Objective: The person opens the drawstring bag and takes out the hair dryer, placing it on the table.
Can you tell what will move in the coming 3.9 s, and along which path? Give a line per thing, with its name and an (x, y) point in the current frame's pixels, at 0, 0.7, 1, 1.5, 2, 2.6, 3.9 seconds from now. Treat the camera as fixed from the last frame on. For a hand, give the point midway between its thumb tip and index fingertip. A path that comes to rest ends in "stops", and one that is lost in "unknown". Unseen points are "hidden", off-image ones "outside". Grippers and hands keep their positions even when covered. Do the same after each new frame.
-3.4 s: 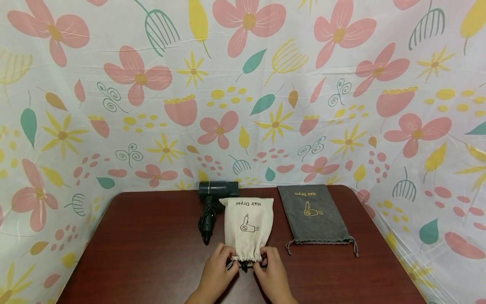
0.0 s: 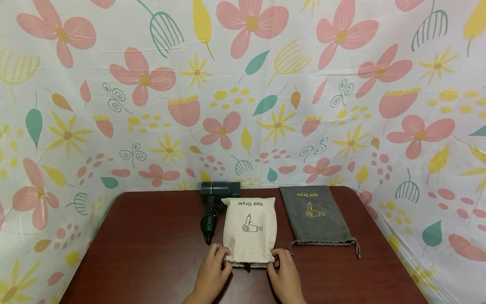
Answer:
left hand: (237, 259) (237, 258) (235, 255) (229, 253) (229, 253) (237, 262) (250, 257)

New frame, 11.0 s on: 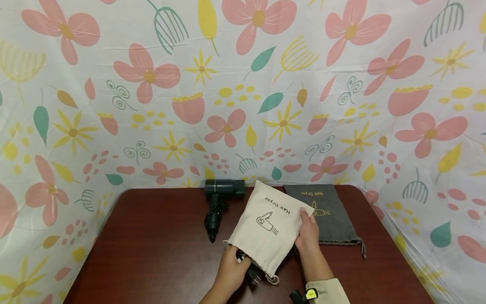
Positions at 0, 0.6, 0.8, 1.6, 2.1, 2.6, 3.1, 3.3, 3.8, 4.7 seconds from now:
beige drawstring bag: (267, 227) (269, 226) (269, 226) (268, 224) (270, 223) (272, 222) (272, 221) (273, 220) (275, 220) (278, 220)
white hair dryer with black cord: (243, 258) (242, 256) (241, 255) (241, 253) (241, 251) (240, 249) stops
left hand: (259, 245) (257, 245) (256, 245) (255, 245) (255, 247) (250, 247) (248, 248) (248, 248) (247, 248) (243, 251)

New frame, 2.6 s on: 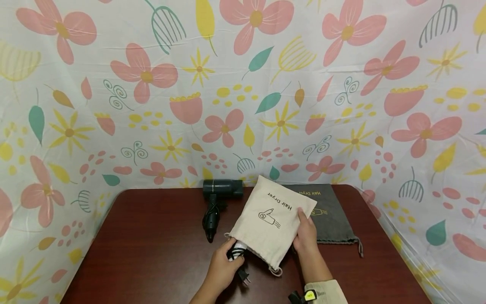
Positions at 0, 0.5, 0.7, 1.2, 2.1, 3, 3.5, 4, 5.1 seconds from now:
beige drawstring bag: (270, 221) (270, 221) (271, 220) (273, 220) (275, 219) (276, 221) (276, 222) (274, 221) (285, 218)
white hair dryer with black cord: (238, 249) (238, 248) (238, 246) (238, 246) (241, 246) (251, 255) (251, 260) (251, 261) (236, 245)
left hand: (248, 246) (246, 248) (246, 248) (245, 248) (241, 251) (237, 258) (237, 261) (237, 262) (223, 254)
right hand: (307, 206) (308, 205) (309, 204) (311, 204) (314, 203) (315, 202) (314, 202) (314, 200) (322, 196)

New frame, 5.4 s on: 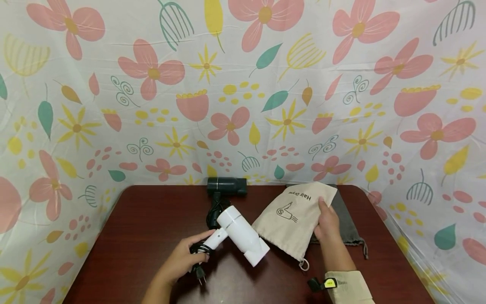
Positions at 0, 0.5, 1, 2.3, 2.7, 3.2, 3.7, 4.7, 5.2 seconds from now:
beige drawstring bag: (291, 216) (293, 217) (295, 215) (307, 210) (310, 211) (311, 214) (312, 216) (316, 213) (315, 214)
white hair dryer with black cord: (232, 233) (210, 211) (193, 201) (178, 194) stops
left hand: (219, 243) (203, 228) (190, 218) (179, 208) stops
right hand: (329, 195) (330, 193) (330, 190) (335, 182) (338, 184) unknown

